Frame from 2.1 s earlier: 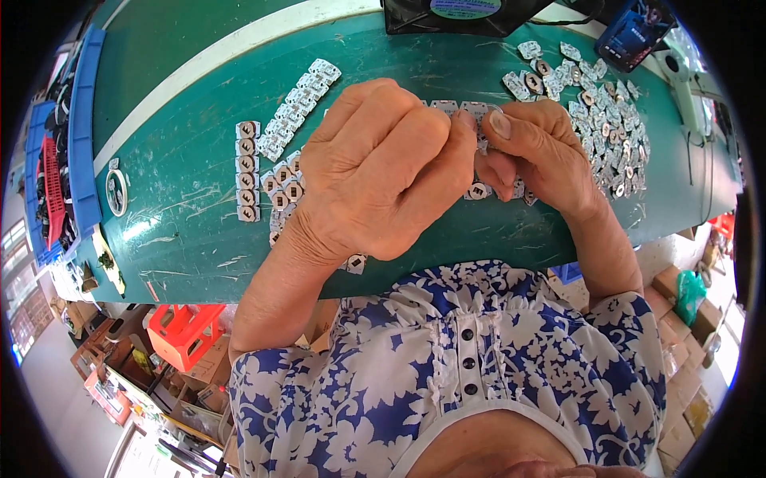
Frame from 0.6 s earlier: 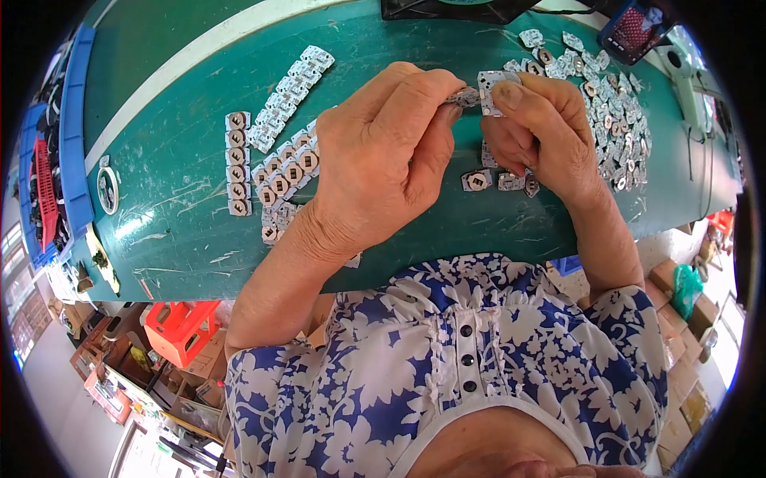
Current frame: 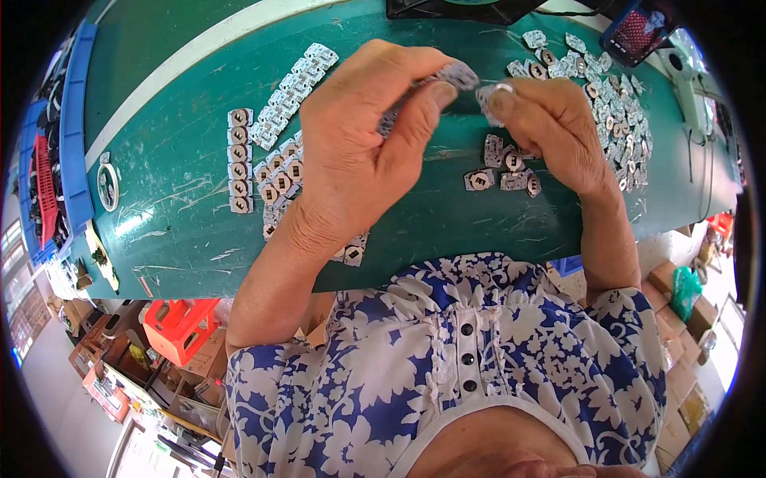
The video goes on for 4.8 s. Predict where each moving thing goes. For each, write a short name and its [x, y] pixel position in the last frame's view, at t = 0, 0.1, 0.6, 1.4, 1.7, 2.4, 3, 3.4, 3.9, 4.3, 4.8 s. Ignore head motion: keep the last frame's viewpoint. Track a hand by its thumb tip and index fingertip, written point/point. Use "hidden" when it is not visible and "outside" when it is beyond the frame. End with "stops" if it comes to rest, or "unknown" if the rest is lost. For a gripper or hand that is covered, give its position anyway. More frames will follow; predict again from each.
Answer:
strip of small white circuit boards: [431, 86] [474, 105] [449, 126] [466, 152] [451, 98] [468, 103] [463, 136] [478, 159] [472, 102] [471, 101] [462, 121]
silver coin cell battery: [503, 90] [502, 101] [514, 106] hidden hidden hidden [498, 127] hidden hidden hidden hidden
left hand: [436, 91]/[447, 67] [457, 113]/[473, 97] [466, 140]/[474, 122] [487, 140]/[482, 151] [455, 106]/[459, 95] [458, 117]/[473, 104] [472, 147]/[482, 133] [495, 139]/[486, 151] [456, 113]/[469, 93] [455, 113]/[467, 97] [456, 133]/[468, 124]
right hand: [501, 97]/[508, 134] [497, 105]/[510, 130] [514, 121]/[526, 151] [524, 103]/[553, 171] [514, 77]/[524, 138] [506, 91]/[512, 144] [501, 144]/[504, 149] [519, 135]/[526, 180] [513, 97]/[514, 146] [513, 83]/[513, 137] [493, 151]/[500, 153]

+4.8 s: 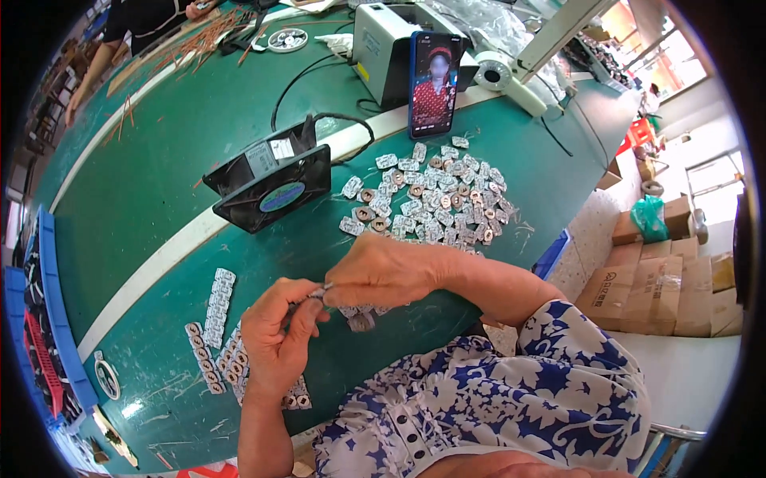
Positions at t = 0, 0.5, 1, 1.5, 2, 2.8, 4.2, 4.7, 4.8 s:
strip of small white circuit boards: [314, 294] [316, 318] [305, 278] [306, 280] [325, 284] [319, 302] [320, 281] stops
silver coin cell battery: hidden hidden hidden hidden [341, 252] hidden [335, 274] hidden hidden
left hand: [314, 303]/[318, 293] [308, 314]/[317, 323] [303, 288]/[298, 278] [304, 290]/[302, 279] [321, 292]/[321, 281] [309, 302]/[319, 283] [311, 289]/[312, 271] [302, 291]/[312, 271] [301, 289]/[311, 270]
right hand: [337, 305]/[353, 297] [329, 301]/[370, 319] [322, 278]/[352, 302] [327, 261]/[361, 288] [335, 270]/[356, 276] [331, 284]/[365, 308] [329, 287]/[346, 290] [321, 272]/[369, 303] [320, 272]/[367, 303]

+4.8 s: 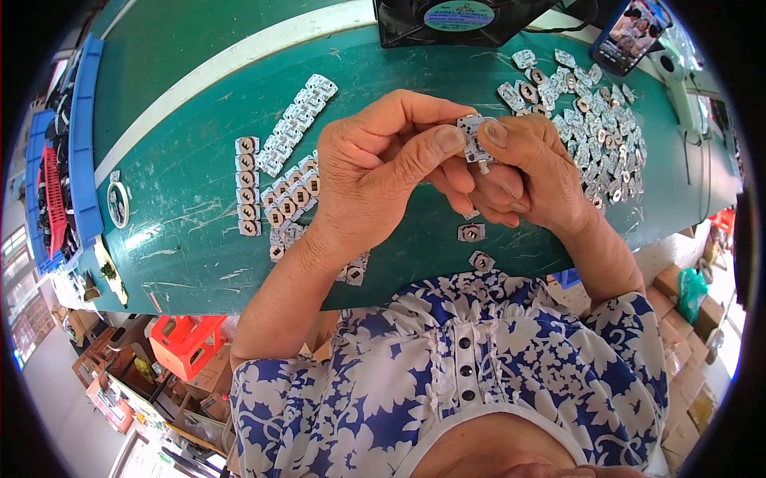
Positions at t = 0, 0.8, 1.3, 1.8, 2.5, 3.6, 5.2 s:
strip of small white circuit boards: [474, 137] [455, 156] hidden hidden hidden hidden hidden
left hand: [453, 132]/[469, 116] [461, 160]/[449, 134] [347, 106]/[348, 88] [138, 173]/[114, 172] [124, 170]/[106, 171] [127, 200]/[99, 213] [157, 40]/[154, 57]
right hand: [492, 122]/[520, 193] [502, 109]/[516, 167] [500, 127]/[504, 148] [495, 100]/[479, 123] [472, 132]/[479, 147] [480, 112]/[477, 137] [465, 127]/[474, 147]

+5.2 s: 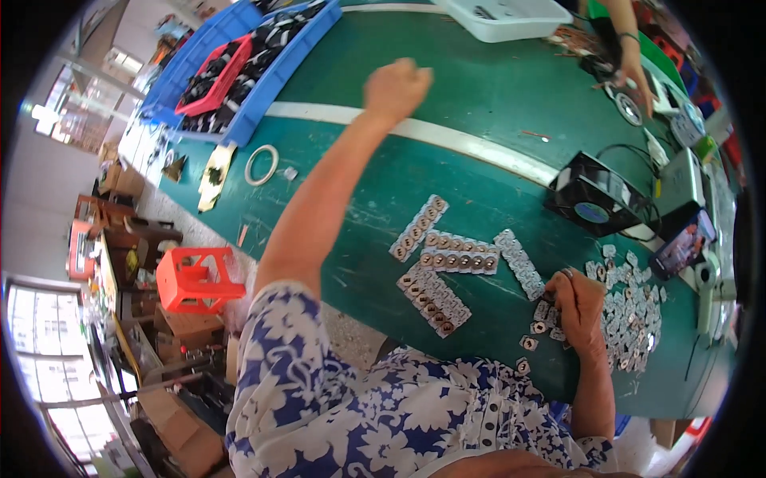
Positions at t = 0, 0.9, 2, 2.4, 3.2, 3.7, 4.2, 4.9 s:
left hand: [415, 78]/[400, 84] [294, 181]/[285, 182] [502, 75]/[497, 67] [485, 49]/[482, 21] [485, 54]/[482, 28] [495, 96]/[495, 60] [500, 100]/[496, 62] [500, 234]/[512, 222]

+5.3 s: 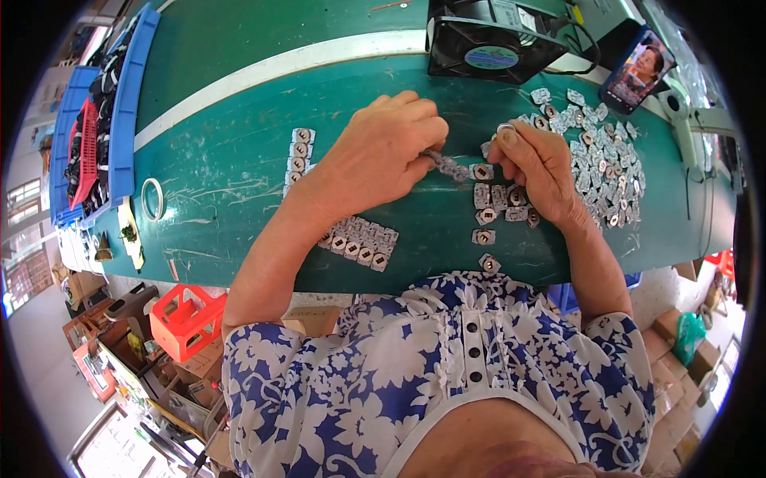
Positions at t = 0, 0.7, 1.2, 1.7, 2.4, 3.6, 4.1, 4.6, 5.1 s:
double-row strip of white circuit boards: [440, 161] [460, 152] [462, 169] [455, 182] [469, 145] [466, 160] [472, 197] [471, 147] [471, 146]
silver coin cell battery: [505, 128] [502, 146] hidden hidden hidden [502, 150] [498, 148] stops
left hand: [424, 160]/[436, 142] [449, 156]/[458, 148] [452, 171]/[464, 166] [458, 191]/[463, 186] [459, 156]/[466, 145] [471, 169]/[469, 162] [476, 176]/[465, 182] [460, 159]/[473, 142] [459, 158]/[473, 143]
right hand: [506, 131]/[499, 161] [503, 154]/[505, 188] [504, 172]/[514, 203] [493, 188]/[500, 212] [495, 144]/[503, 183] [507, 159]/[513, 168] [504, 175]/[512, 216] [494, 151]/[495, 190] [492, 147]/[497, 186]

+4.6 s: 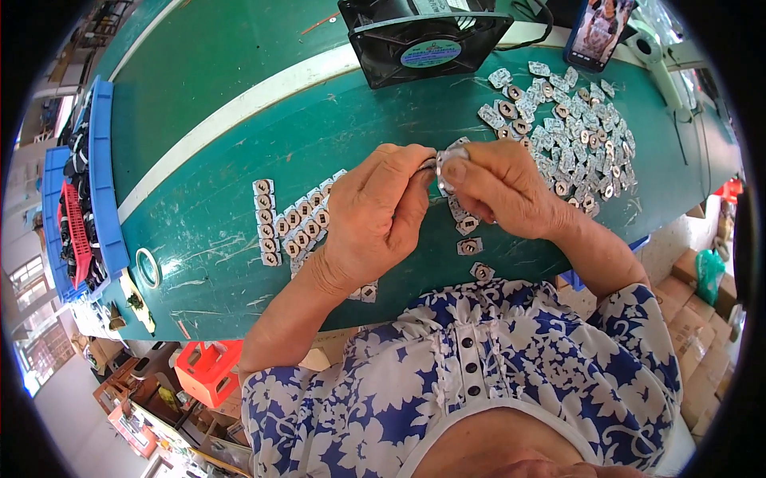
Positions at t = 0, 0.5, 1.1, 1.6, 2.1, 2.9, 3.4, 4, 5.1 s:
double-row strip of white circuit boards: [426, 165] [426, 163] [431, 163] [414, 192] [426, 187] [413, 162] [421, 161] [427, 191] [411, 165]
silver coin cell battery: [454, 155] [454, 152] [455, 149] [451, 181] hidden hidden hidden hidden hidden
left hand: [420, 177]/[429, 156] [420, 176]/[429, 158] [430, 170]/[444, 145] [424, 196]/[430, 185] [436, 190]/[434, 187] [414, 171]/[420, 156] [417, 169]/[426, 150] [435, 202]/[433, 187] [421, 174]/[421, 155]
right hand: [453, 163]/[466, 201] [451, 157]/[468, 196] [454, 162]/[459, 171] [456, 208]/[469, 208] [471, 198]/[475, 196] [454, 157]/[480, 197] [456, 152]/[470, 177] [458, 206]/[466, 208] [455, 149]/[479, 194]

